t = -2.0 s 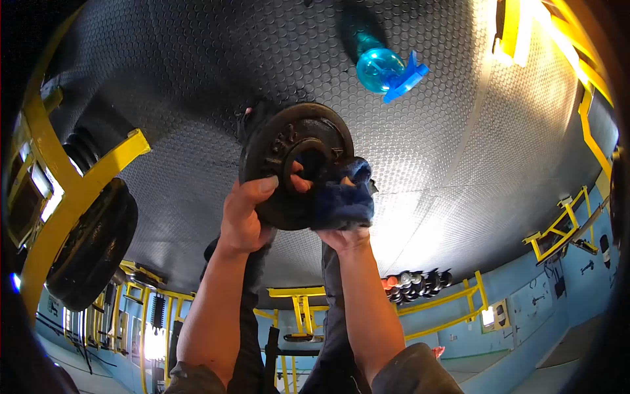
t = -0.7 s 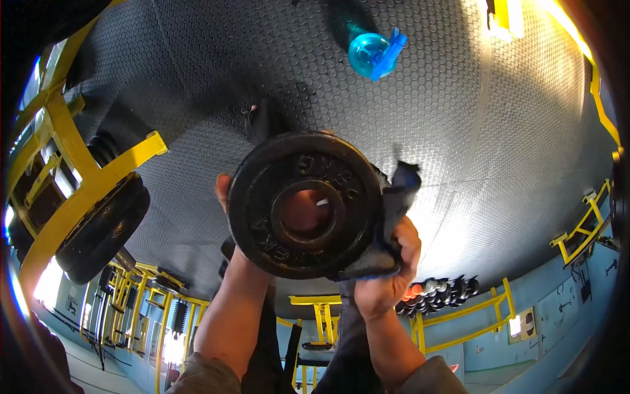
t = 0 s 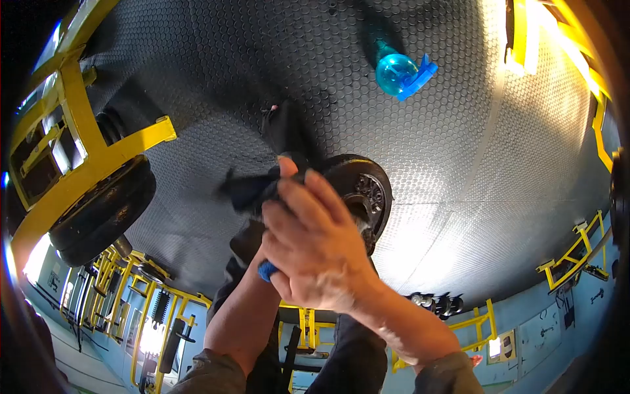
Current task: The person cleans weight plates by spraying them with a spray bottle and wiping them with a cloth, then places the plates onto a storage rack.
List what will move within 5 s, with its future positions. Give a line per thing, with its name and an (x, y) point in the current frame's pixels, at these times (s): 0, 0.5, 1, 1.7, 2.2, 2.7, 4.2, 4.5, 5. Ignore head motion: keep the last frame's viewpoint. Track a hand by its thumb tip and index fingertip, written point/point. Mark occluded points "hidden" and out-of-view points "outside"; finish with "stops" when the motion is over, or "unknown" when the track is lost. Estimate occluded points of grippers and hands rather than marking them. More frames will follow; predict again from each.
small black 2.5 kg weight plate: (349, 197) (331, 201) (313, 210) (327, 190) (300, 204) (287, 177) outside outside hidden
blue and gray cloth: (258, 195) (308, 265) (320, 195) (306, 220) (329, 196) (341, 99) stops
left hand: (277, 182)/(323, 163) (258, 172)/(323, 164) (265, 175)/(319, 160) (260, 174)/(329, 168) (268, 169)/(316, 155) (210, 161)/(267, 140) unknown
right hand: (285, 255)/(276, 225) (325, 297)/(325, 269) (350, 206)/(345, 181) (302, 252)/(305, 237) (332, 170)/(330, 153) (358, 109)/(376, 107) unknown

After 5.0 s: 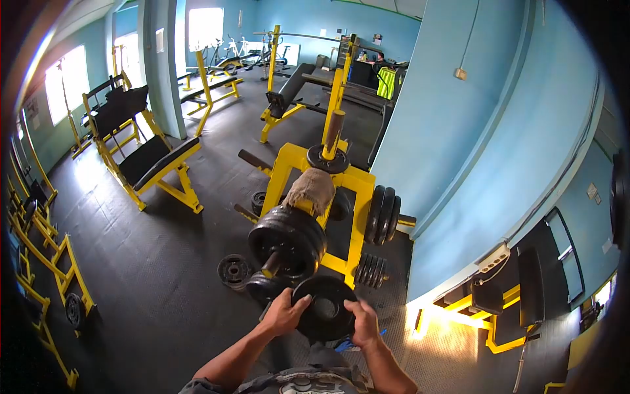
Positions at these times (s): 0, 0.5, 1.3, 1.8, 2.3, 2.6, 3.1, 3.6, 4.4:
small black 2.5 kg weight plate: (324, 307) (352, 159) (339, 112) (333, 142) (329, 158) stops
left hand: (309, 298)/(300, 297) (333, 148)/(324, 131) (322, 100)/(315, 92) (317, 128)/(307, 123) (317, 140)/(304, 138) (318, 143)/(304, 140) (346, 178)/(334, 161) (364, 306)/(359, 293) (358, 354)/(349, 345)
right hand: (348, 303)/(342, 297) (367, 154)/(366, 150) (360, 101)/(351, 102) (349, 127)/(342, 129) (343, 142)/(337, 146) (341, 143)/(336, 146) (360, 171)/(362, 167) (372, 316)/(377, 311) (378, 339)/(386, 344)

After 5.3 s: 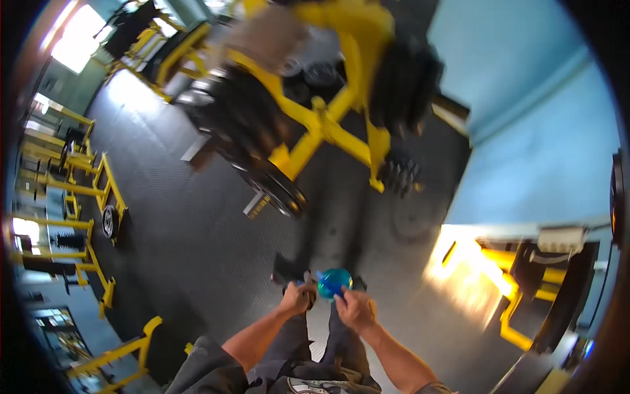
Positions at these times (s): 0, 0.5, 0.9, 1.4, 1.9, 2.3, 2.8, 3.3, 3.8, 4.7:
blue and gray cloth: (301, 284) (174, 302) (135, 264) (109, 187) (115, 140) (142, 123) (171, 108) (223, 131) (243, 140) (242, 133)
blue spray bottle: (334, 284) (143, 281) (111, 240) (106, 164) (108, 135) (143, 141) (157, 127) (189, 142) (214, 155) (212, 157)
left hand: (308, 294)/(312, 290) (136, 273)/(164, 262) (109, 234)/(133, 228) (110, 190)/(108, 192) (112, 142)/(118, 136) (136, 125)/(144, 121) (165, 107)/(174, 105) (218, 130)/(225, 129) (237, 138)/(242, 136) (240, 129)/(244, 127)
right hand: (338, 296)/(344, 290) (125, 286)/(131, 279) (92, 242)/(87, 221) (105, 163)/(104, 149) (109, 134)/(114, 121) (147, 140)/(158, 129) (159, 127)/(171, 125) (192, 144)/(199, 150) (214, 155)/(223, 158) (216, 154)/(224, 155)

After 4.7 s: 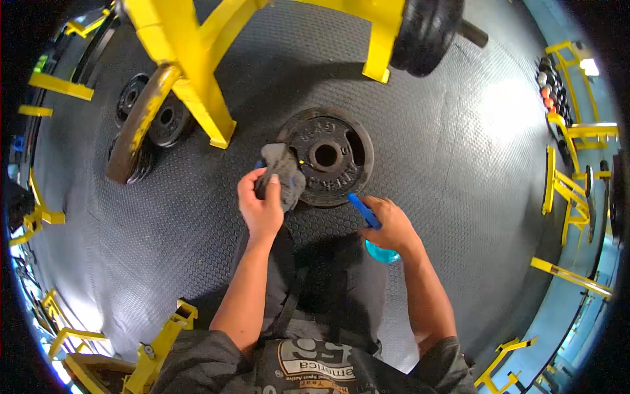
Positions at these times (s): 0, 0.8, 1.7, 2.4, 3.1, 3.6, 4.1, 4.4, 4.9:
blue and gray cloth: (282, 175) (337, 214) (338, 170) (366, 167) (331, 125) (325, 115) (311, 145) (301, 159) (328, 184)
blue spray bottle: (379, 238) (390, 184) (408, 178) stops
left hand: (274, 178)/(263, 171) (337, 222)/(332, 210) (292, 187)/(284, 173) (291, 174)/(268, 160) (284, 174)/(270, 163) (274, 172)/(269, 164) (261, 173)/(274, 166) (261, 176)/(269, 168) (271, 168)/(266, 163)
right hand: (366, 229)/(362, 205) (386, 178)/(398, 156) (324, 188)/(334, 162) (356, 180)/(359, 162) (315, 145)/(311, 126) (306, 123)/(318, 107) (277, 149)/(291, 127) (283, 176)/(289, 151) (306, 192)/(306, 166)

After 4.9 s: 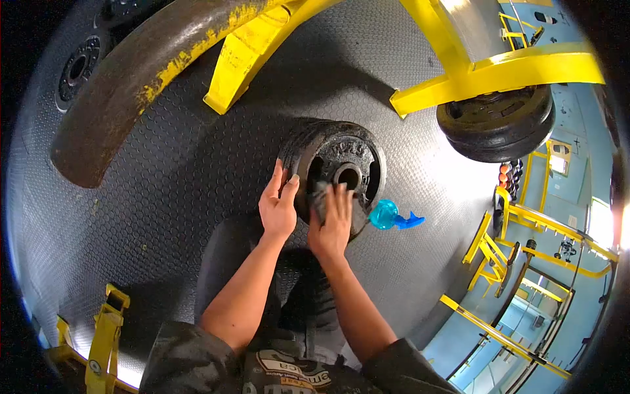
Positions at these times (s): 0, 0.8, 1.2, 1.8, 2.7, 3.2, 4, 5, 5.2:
blue and gray cloth: (335, 207) (377, 173) (399, 209) (374, 233) (342, 261) stops
blue spray bottle: (388, 215) (388, 215) (388, 215) (388, 215) (388, 215) (388, 215) (388, 215) (398, 200) (398, 207)
black 5 kg weight plate with grip slots: (342, 178) (344, 179) (361, 183) (344, 181) (406, 271) (385, 293) (376, 289) (400, 266) (394, 262)
left hand: (295, 177)/(279, 161) (303, 184)/(279, 164) (335, 237)/(342, 195) (286, 210)/(327, 182) (356, 318)/(389, 282) (352, 331)/(375, 297) (358, 311)/(368, 278) (386, 268)/(383, 257) (378, 266)/(375, 253)
right hand: (318, 213)/(330, 188) (376, 181)/(384, 160) (397, 222)/(410, 211) (359, 238)/(364, 231) (390, 277)/(377, 266) (388, 285)/(381, 281) (385, 273)/(374, 278) (404, 215)/(424, 201) (402, 229)/(422, 204)

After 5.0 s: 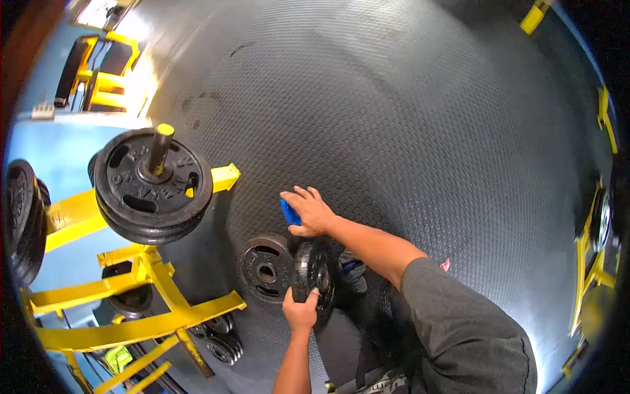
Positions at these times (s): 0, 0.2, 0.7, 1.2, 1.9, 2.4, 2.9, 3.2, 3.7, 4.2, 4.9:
blue and gray cloth: (352, 270) (352, 270) (352, 270) (352, 270) (352, 270) (341, 281) (298, 271) (324, 252) (337, 276) (326, 302) (290, 261)
blue spray bottle: (291, 213) (295, 218) (356, 239) (381, 304) (375, 204) stops
black 5 kg weight plate with grip slots: (314, 278) (314, 277) (319, 288) (317, 289) (310, 285) (313, 288) (318, 290) (315, 285) (318, 285) (315, 285) (311, 292)
left hand: (312, 290)/(303, 286) (313, 291)/(304, 286) (314, 292)/(285, 282) (308, 289)/(286, 276) (298, 293)/(275, 284) (299, 294)/(280, 283) (302, 295)/(287, 282) (305, 293)/(284, 281) (297, 293)/(284, 280) (284, 299)/(282, 278) (296, 297)/(302, 281)
right hand: (289, 231)/(283, 191) (298, 241)/(285, 198) (353, 246)/(355, 213) (371, 315)/(359, 304) (376, 219)/(388, 187) (351, 292)/(347, 274) (312, 279)/(300, 266) (332, 260)/(327, 246) (341, 287)/(337, 273) (326, 312)/(326, 300) (290, 262)/(294, 249)

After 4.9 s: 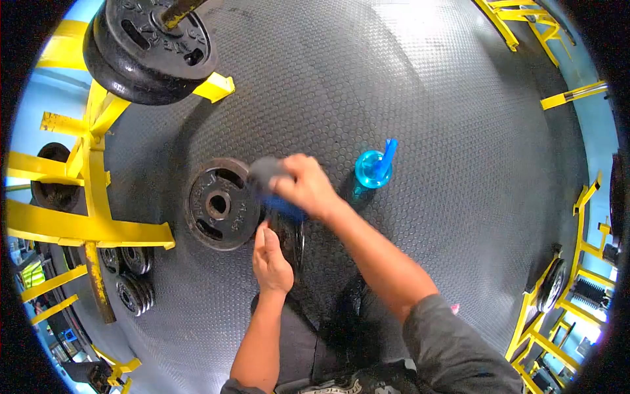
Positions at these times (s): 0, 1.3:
blue and gray cloth: (271, 184) (338, 282)
black 5 kg weight plate with grip slots: (285, 231) (300, 250)
left hand: (267, 230)/(275, 217) (271, 243)/(292, 233)
right hand: (274, 183)/(280, 172) (340, 266)/(314, 268)

